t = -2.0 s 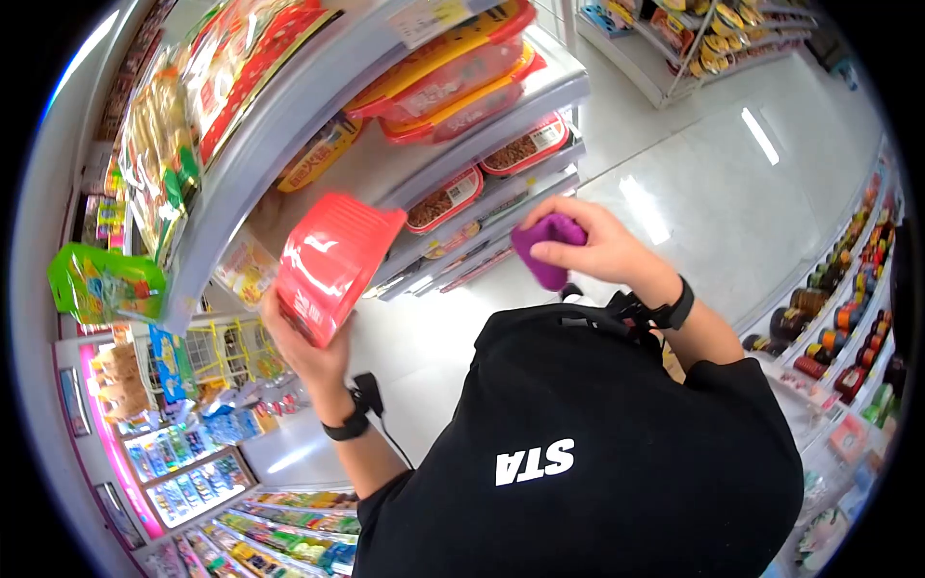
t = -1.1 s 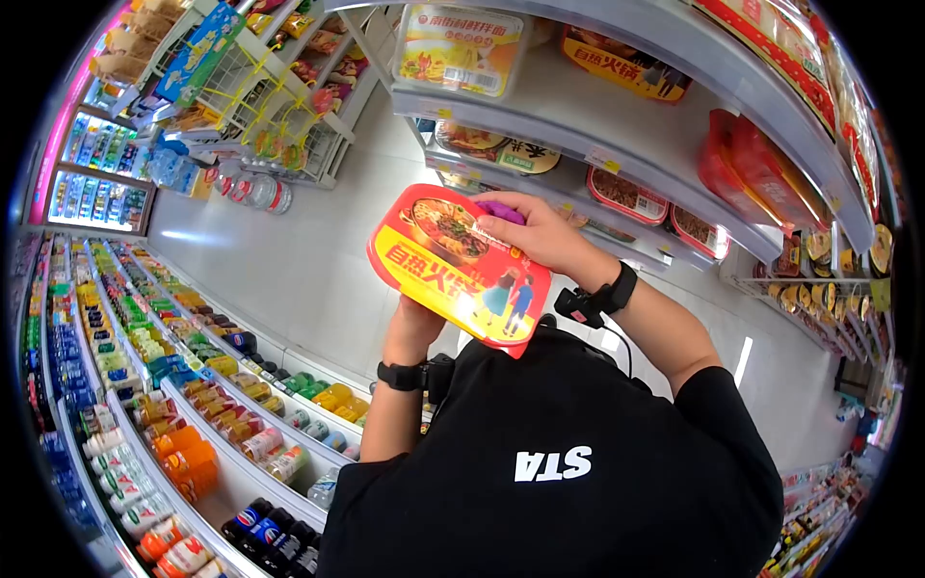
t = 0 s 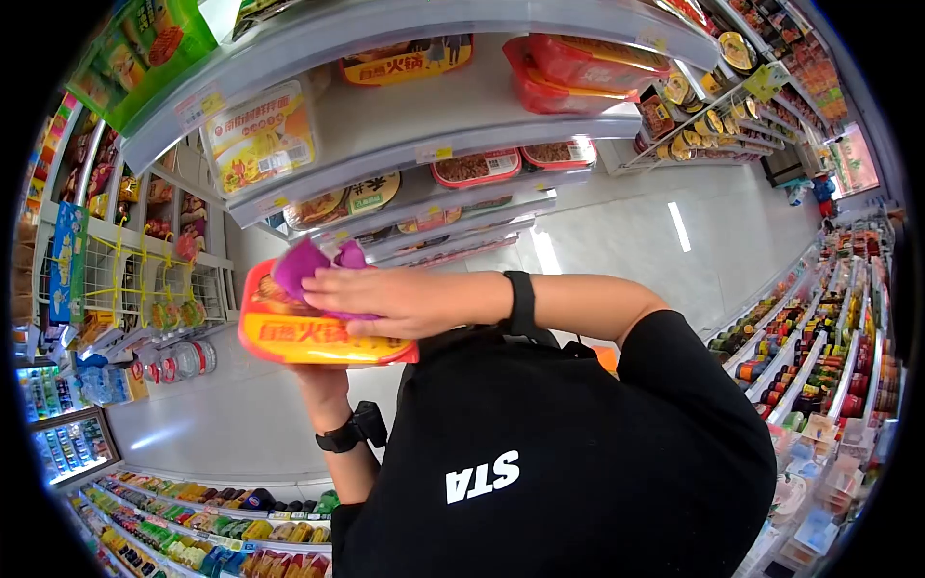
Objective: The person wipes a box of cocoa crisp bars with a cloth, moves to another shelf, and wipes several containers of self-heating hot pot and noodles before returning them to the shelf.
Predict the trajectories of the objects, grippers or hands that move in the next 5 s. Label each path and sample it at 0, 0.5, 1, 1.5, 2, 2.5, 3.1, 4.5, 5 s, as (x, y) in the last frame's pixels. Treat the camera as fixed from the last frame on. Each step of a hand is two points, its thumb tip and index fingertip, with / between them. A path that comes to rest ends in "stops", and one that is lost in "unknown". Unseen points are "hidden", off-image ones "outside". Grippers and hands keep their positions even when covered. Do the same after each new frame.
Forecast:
purple cloth: (315, 269) (351, 253) (363, 234) (376, 216) (389, 197) (330, 322) (418, 258) (611, 127) (607, 110)
red-lidded self-heating hot pot box: (321, 321) (318, 323) (353, 303) (408, 295) (363, 296) (326, 250) (359, 258) (510, 181) (517, 158)
stack of two red hot pot boxes: (582, 72) (582, 72) (582, 72) (582, 72) (582, 72) (582, 72) (582, 72) (576, 74) (558, 66)
left hand: (281, 364)/(292, 306) (266, 387)/(272, 312) (323, 379)/(313, 306) (425, 367)/(364, 313) (323, 358)/(326, 317) (296, 340)/(327, 298) (317, 335)/(341, 289) (497, 246)/(474, 186) (490, 214)/(494, 158)
right hand: (353, 341)/(309, 305) (389, 322)/(347, 289) (421, 223)/(380, 260) (434, 203)/(410, 232) (420, 251)/(386, 212) (393, 354)/(351, 361) (452, 311)/(416, 295) (593, 101)/(617, 73) (584, 74)/(599, 56)

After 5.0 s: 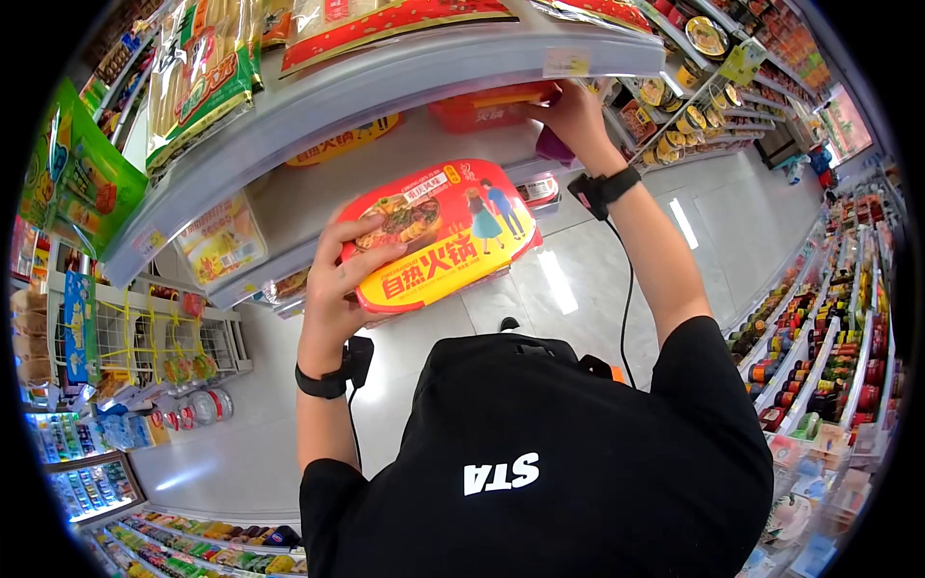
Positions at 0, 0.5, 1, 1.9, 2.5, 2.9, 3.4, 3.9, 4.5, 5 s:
purple cloth: (554, 143) (547, 117) (599, 160) (623, 196) (624, 207) (617, 209) (604, 221) (545, 242) (288, 357) (312, 295)
red-lidded self-heating hot pot box: (434, 236) (481, 169) (513, 121) stops
stack of two red hot pot boxes: (491, 107) hidden hidden hidden hidden hidden hidden hidden (413, 105) (413, 105)
black-lidded self-heating hot pot box: (343, 142) (343, 142) (343, 142) (343, 142) (342, 146) (343, 150) (362, 147) (379, 248) (359, 301) (334, 358)
left hand: (414, 297)/(402, 247) (451, 222)/(450, 172) (489, 166)/(492, 112) (311, 129)/(284, 112) (311, 141)/(288, 122) (316, 173)/(285, 142) (345, 165)/(311, 126) (317, 285)/(312, 251) (296, 383)/(304, 345) (284, 391)/(289, 353)
right hand: (521, 109)/(537, 84) (516, 81)/(525, 50) (581, 120)/(576, 122) (615, 158)/(608, 149) (615, 172)/(608, 163) (608, 175)/(599, 164) (596, 187)/(588, 175) (554, 202)/(539, 205) (341, 400)/(295, 374) (354, 333)/(314, 310)

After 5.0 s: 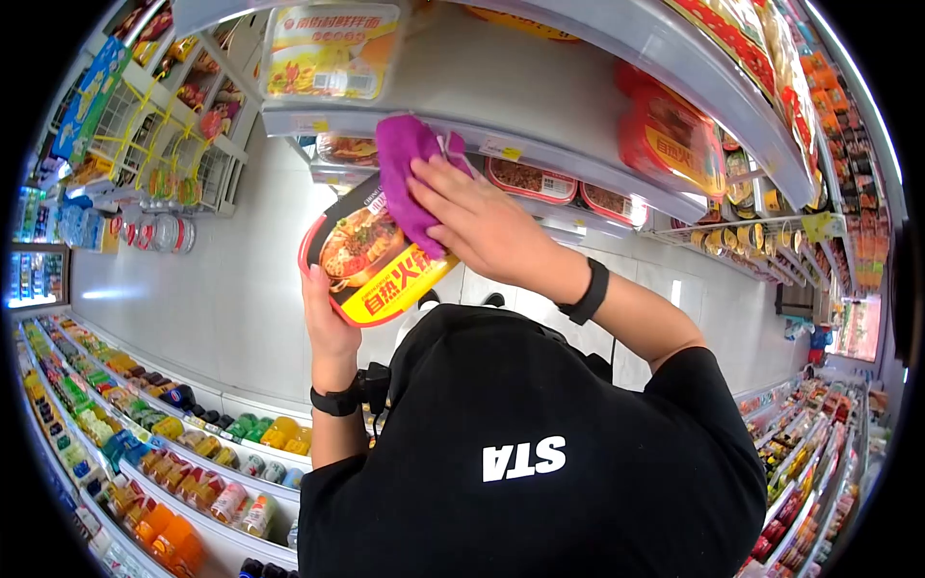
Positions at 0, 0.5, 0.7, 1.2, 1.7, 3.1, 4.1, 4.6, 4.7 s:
purple cloth: (413, 173) (387, 198) (440, 159) (472, 161) (550, 179) (544, 153) (610, 253) (637, 289) (641, 296)
black-lidded self-heating hot pot box: (379, 253) (387, 246) (396, 248) (406, 240) (473, 257) (463, 218) (563, 147) (627, 120) (630, 120)
left hand: (307, 262)/(333, 221) (307, 264)/(336, 226) (296, 271)/(326, 233) (323, 286)/(352, 242) (411, 307)/(384, 266) (447, 249)/(468, 200) (522, 221)/(553, 64) (605, 161)/(617, 65) (615, 162)/(612, 68)
right hand: (432, 240)/(408, 191) (434, 262)/(401, 227) (459, 193)/(441, 161) (491, 215)/(469, 180) (568, 201)/(516, 191) (549, 199)/(541, 160) (632, 262)/(616, 249) (657, 294)/(643, 280) (661, 290)/(647, 277)

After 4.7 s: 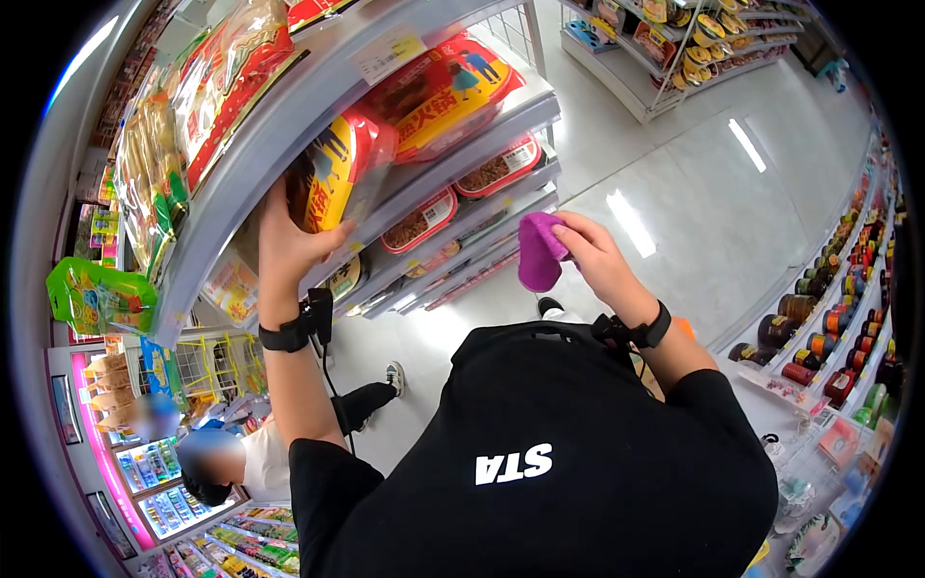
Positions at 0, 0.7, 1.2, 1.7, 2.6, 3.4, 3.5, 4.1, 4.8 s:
purple cloth: (541, 250) (457, 146) (462, 133) (470, 127) (574, 138) (585, 236) (579, 237) (567, 240) (338, 306)
black-lidded self-heating hot pot box: (341, 173) (354, 141) (357, 144) (354, 143) (414, 105) stops
black-lidded self-heating hot pot box: hidden hidden hidden hidden hidden (298, 171) (302, 172) (319, 203) (356, 344)
left hand: (350, 222)/(300, 164) (357, 186)/(319, 128) (337, 174)/(312, 134) (329, 197)/(288, 151) (295, 166)/(279, 143) (285, 151)/(268, 134) (286, 155)/(267, 133) (288, 215)/(260, 190) (329, 387)/(311, 357)
right hand: (554, 226)/(537, 224) (407, 88)/(413, 102) (406, 85)/(408, 89) (433, 68)/(434, 75) (565, 70)/(557, 92) (573, 186)/(570, 209) (567, 189)/(563, 210) (551, 198)/(547, 215) (368, 323)/(327, 296)

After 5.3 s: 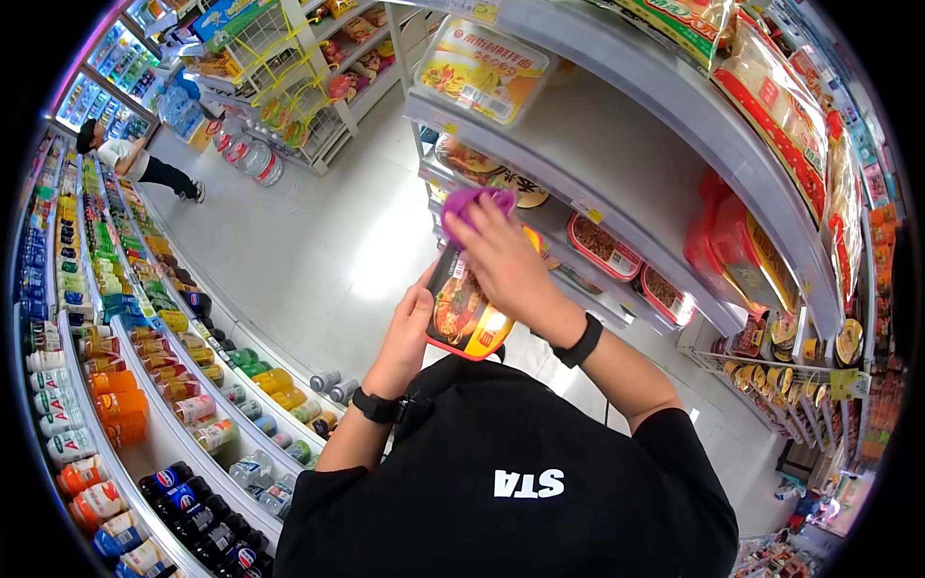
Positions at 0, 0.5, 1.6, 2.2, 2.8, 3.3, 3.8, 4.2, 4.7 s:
purple cloth: (474, 211) (449, 233) (419, 221) (429, 261) (588, 206) (635, 234) (625, 248) (624, 227) (586, 304)
black-lidded self-heating hot pot box: (477, 296) (457, 235) (476, 220) (497, 225) (464, 248) (544, 272) (565, 302) (560, 295) (570, 253)
left hand: (418, 284)/(439, 265) (403, 219)/(428, 213) (393, 213)/(424, 205) (413, 197)/(461, 219) (420, 229)/(451, 227) (478, 219)/(521, 239) (540, 335)/(538, 223) (552, 308)/(544, 208) (538, 241)/(575, 247)
right hand: (466, 264)/(447, 228) (448, 281)/(431, 257) (400, 278)/(393, 256) (435, 319)/(438, 313) (549, 272)/(560, 256) (652, 269)/(613, 231) (631, 263)/(617, 248) (628, 255)/(619, 232) (566, 365)/(569, 344)

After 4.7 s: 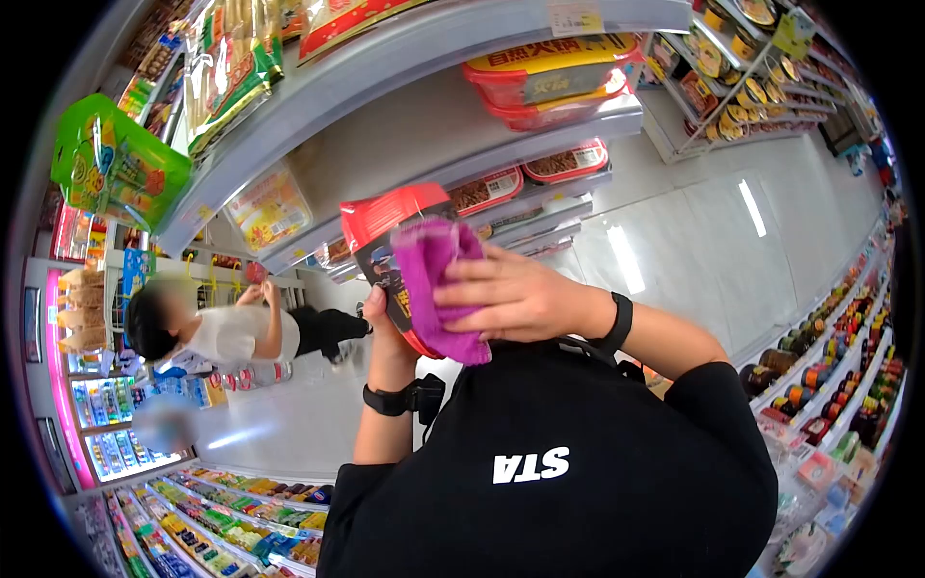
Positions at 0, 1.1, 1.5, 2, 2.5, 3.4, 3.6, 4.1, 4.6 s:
purple cloth: (438, 282) (535, 232) (579, 243) (598, 248) (601, 247) (608, 248) (604, 248) (597, 245) (589, 238)
black-lidded self-heating hot pot box: (552, 72) (552, 72) (552, 72) (552, 72) (552, 72) (549, 67) (539, 68) (455, 89) (385, 119)
black-lidded self-heating hot pot box: (400, 260) (390, 217) (415, 144) (423, 118) (422, 121) (414, 150) stops
left hand: (365, 285)/(415, 244) (391, 255)/(337, 185) (411, 202)/(381, 96) (403, 161)/(405, 79) (404, 162)/(414, 78) (528, 97)/(500, 58) (510, 97)/(487, 59) (422, 110)/(414, 92) (348, 150)/(334, 126)
right hand: (479, 332)/(452, 322) (554, 251)/(542, 237) (593, 260)/(584, 245) (610, 267)/(604, 252) (613, 262)/(607, 247) (624, 261)/(617, 248) (622, 260)/(614, 247) (611, 257)/(604, 243) (607, 253)/(598, 239)

